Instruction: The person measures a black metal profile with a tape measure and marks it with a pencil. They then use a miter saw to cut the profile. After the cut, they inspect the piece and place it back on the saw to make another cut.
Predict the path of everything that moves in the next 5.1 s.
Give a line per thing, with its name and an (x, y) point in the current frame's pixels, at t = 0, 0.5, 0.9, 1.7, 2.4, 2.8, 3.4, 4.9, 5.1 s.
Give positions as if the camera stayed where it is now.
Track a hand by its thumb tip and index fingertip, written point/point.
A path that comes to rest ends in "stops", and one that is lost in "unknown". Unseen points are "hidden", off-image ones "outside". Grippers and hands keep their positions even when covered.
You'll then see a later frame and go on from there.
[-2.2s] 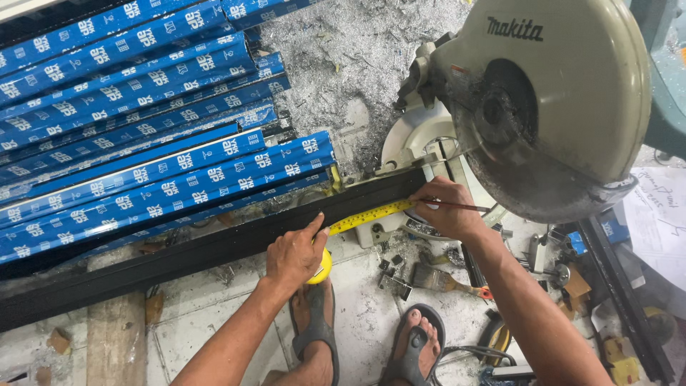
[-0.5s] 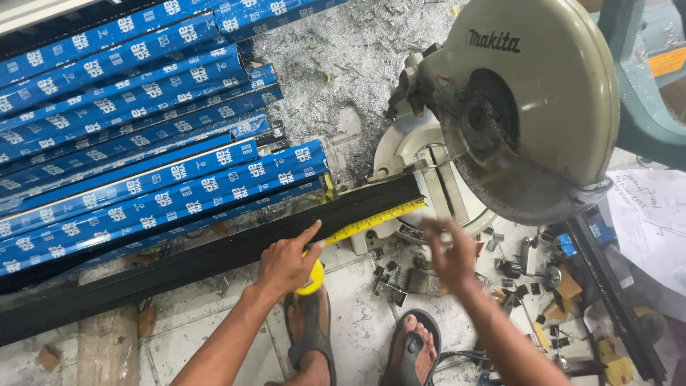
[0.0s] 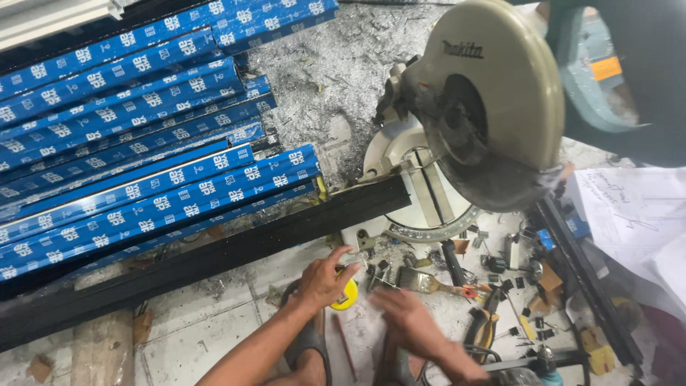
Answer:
long black metal profile with blue film: (209, 263) (209, 263) (193, 272) (212, 259) (216, 256) stops
yellow tape measure: (344, 294) (339, 275) (345, 271) stops
Makita miter saw: (477, 118) (477, 118) (492, 128) (495, 153) (483, 167) stops
left hand: (358, 267)/(354, 249) (339, 263)/(330, 256) (324, 246)/(302, 207) (355, 230)/(330, 193) stops
right hand: (393, 313)/(380, 314) (607, 77)/outside (612, 79)/outside (603, 164)/(649, 50) (569, 200)/(619, 127) (568, 204)/(614, 136) (566, 206)/(611, 140) (564, 209)/(607, 144) (563, 209)/(607, 145)

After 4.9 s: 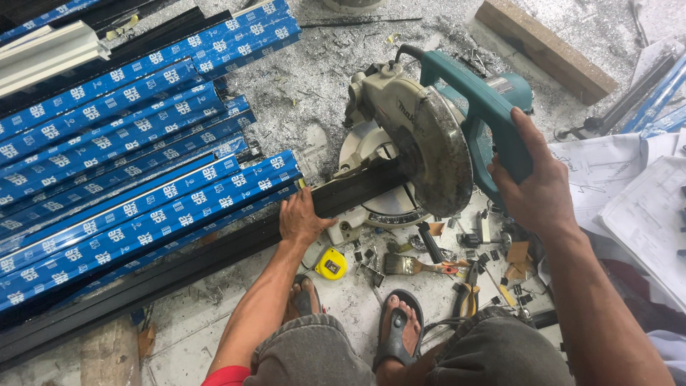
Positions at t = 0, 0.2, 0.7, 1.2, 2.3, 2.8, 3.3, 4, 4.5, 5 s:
right hand: (494, 167)/(516, 109) (494, 168)/(516, 110) (493, 168)/(516, 112) (494, 169)/(517, 113) (493, 170)/(517, 115) (493, 173)/(516, 118) (492, 173)/(516, 120) (493, 176)/(516, 123) stops

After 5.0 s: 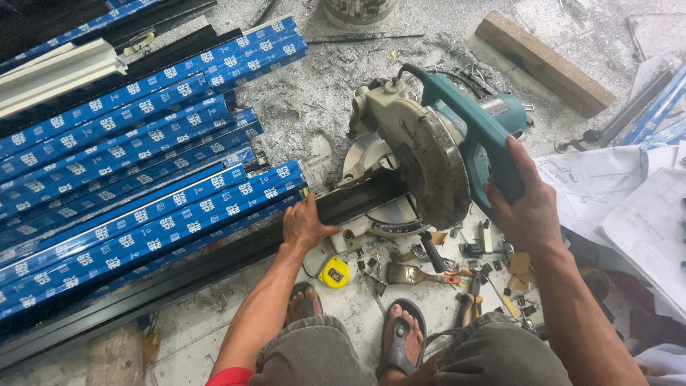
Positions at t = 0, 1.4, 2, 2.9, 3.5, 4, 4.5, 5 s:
right hand: (489, 188)/(512, 138) (490, 188)/(512, 139) (494, 180)/(512, 126) (494, 170)/(511, 114) (493, 175)/(512, 120) (492, 177)/(512, 124) (490, 181)/(513, 130) (491, 182)/(512, 133)

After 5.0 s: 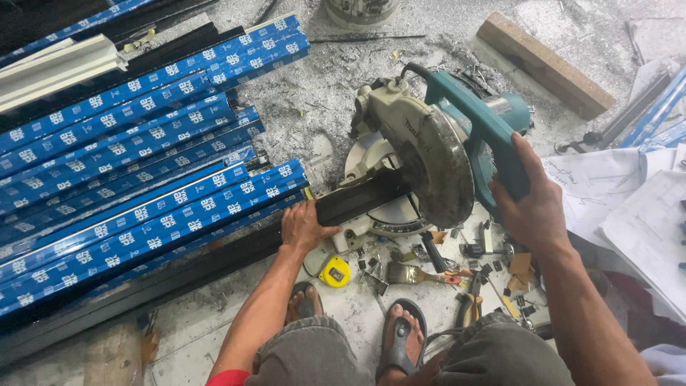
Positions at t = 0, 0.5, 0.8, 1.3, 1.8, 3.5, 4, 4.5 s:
long black metal profile with blue film: (207, 264) (206, 263) (205, 263) (205, 265) (204, 266) (214, 268) (238, 255) (259, 258)
Makita miter saw: (432, 157) (432, 158) (432, 159) (433, 159) (432, 159) (429, 130) (393, 121) (380, 105)
left hand: (340, 229)/(313, 203) (339, 229)/(313, 205) (339, 229)/(312, 204) (339, 229)/(313, 204) (339, 229)/(313, 206) (332, 236)/(300, 204) (302, 237)/(282, 215) (302, 250)/(271, 225)
right hand: (496, 183)/(517, 134) (494, 187)/(517, 139) (494, 188)/(516, 140) (494, 190)/(517, 141) (494, 189)/(516, 142) (493, 96)/(512, 28) (461, 68)/(464, 84) (437, 131)/(454, 96)

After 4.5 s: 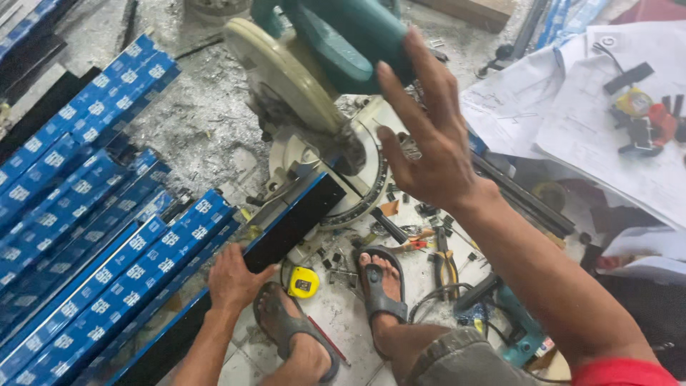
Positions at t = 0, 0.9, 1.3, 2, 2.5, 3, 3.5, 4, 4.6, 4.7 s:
long black metal profile with blue film: (230, 284) (214, 304) (234, 297) (249, 293) (238, 294) (242, 294) (258, 293) (263, 299) (265, 294) (250, 286)
Makita miter saw: (311, 96) (365, 96) stops
yellow and black pliers: (445, 265) (461, 273) (462, 246) (410, 228) (411, 233) (411, 228) (410, 223) (415, 231) (417, 232) (426, 224)
left hand: (276, 264)/(236, 245) (308, 275)/(269, 245) (299, 265)/(274, 251) (309, 268)/(288, 261) (299, 268)/(290, 260) (305, 271)/(290, 262) (313, 271)/(293, 258) (313, 272)/(295, 263) (314, 271)/(296, 265) (312, 263)/(292, 256)
right hand: (380, 119)/(386, 77) (454, 286)/(459, 287) (454, 271)/(448, 260) (412, 258)/(416, 254) (417, 261)/(417, 255) (410, 256)/(414, 253) (408, 245)/(409, 246) (412, 244)/(414, 246) (415, 243)/(421, 252) (427, 242)/(431, 252)

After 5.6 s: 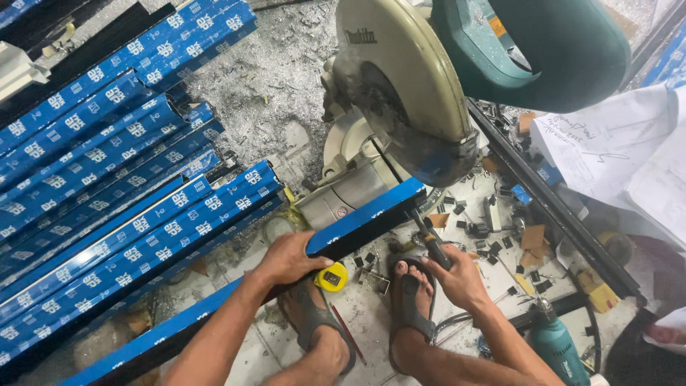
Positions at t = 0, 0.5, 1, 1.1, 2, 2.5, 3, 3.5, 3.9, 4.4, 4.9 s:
long black metal profile with blue film: (249, 289) (274, 294) (271, 294) (280, 296) (244, 306) (196, 311) (189, 316) (186, 319) (184, 320) (191, 311) (190, 311)
yellow and black pliers: (431, 241) (436, 246) (437, 244) (437, 250) (423, 255) (466, 252) (447, 280) stops
small black profile offcut: (375, 281) (375, 281) (375, 281) (375, 281) (375, 281) (375, 281) (375, 281) (377, 256) (388, 202) (366, 210) (363, 206)
left hand: (330, 264)/(313, 254) (331, 272)/(316, 264) (337, 271)/(320, 261) (334, 275)/(317, 262) (323, 270)/(319, 260) (288, 252)/(278, 246) (322, 250)/(300, 217) (328, 253)/(314, 213) (370, 242)/(344, 193) (382, 231)/(364, 198) (377, 224)/(355, 210)
right hand: (422, 264)/(429, 265) (426, 257)/(436, 270) (428, 260)/(433, 268) (427, 256)/(434, 267) (425, 268)/(427, 269) (468, 265)/(479, 265) (413, 281)/(417, 260) (387, 272)/(382, 239) (402, 225)/(394, 191) (384, 204)/(368, 186) (376, 226)/(366, 182)

